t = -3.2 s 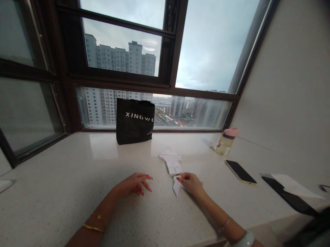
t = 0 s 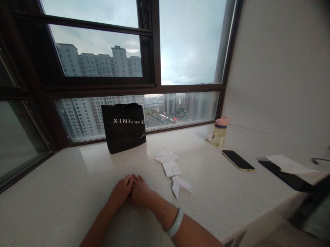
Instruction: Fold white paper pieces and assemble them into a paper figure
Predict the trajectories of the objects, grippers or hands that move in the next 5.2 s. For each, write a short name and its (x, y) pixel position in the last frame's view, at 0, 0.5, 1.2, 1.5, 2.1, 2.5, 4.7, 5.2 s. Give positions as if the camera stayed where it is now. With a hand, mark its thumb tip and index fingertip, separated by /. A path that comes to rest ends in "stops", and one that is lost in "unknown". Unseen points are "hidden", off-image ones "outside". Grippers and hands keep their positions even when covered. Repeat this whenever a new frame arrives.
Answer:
folded white paper pieces: (172, 171) (172, 171) (172, 171) (172, 171) (172, 171) (172, 171) (137, 165) (138, 179)
left hand: (132, 178)/(135, 182) (132, 178)/(136, 183) (132, 178)/(135, 183) (132, 178)/(135, 183) (132, 179)/(135, 183) (132, 179)/(135, 183) (139, 167)/(138, 159) (128, 185)/(127, 178)

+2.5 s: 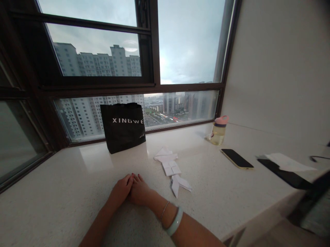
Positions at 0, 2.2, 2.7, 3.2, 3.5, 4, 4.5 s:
folded white paper pieces: (171, 169) (137, 164) (137, 179) (135, 179) (135, 180) (135, 182) (138, 187)
left hand: (132, 178)/(135, 183) (139, 166)/(137, 159) (128, 185)/(127, 178) (120, 175)/(120, 171) (128, 184)/(126, 178) (117, 173)/(113, 165) (132, 165)/(137, 166)

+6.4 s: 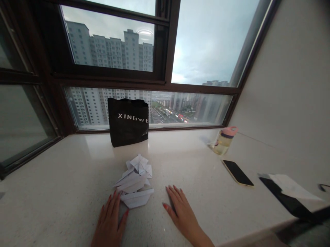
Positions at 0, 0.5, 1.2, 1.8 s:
folded white paper pieces: (135, 181) (137, 174) (139, 174) (112, 185)
left hand: (124, 213)/(123, 194) (140, 194)/(144, 179) (134, 191)/(134, 173) (133, 190)/(137, 182)
right hand: (164, 206)/(165, 189) (165, 206)/(165, 190) (145, 170)/(143, 164) (116, 168)/(116, 166)

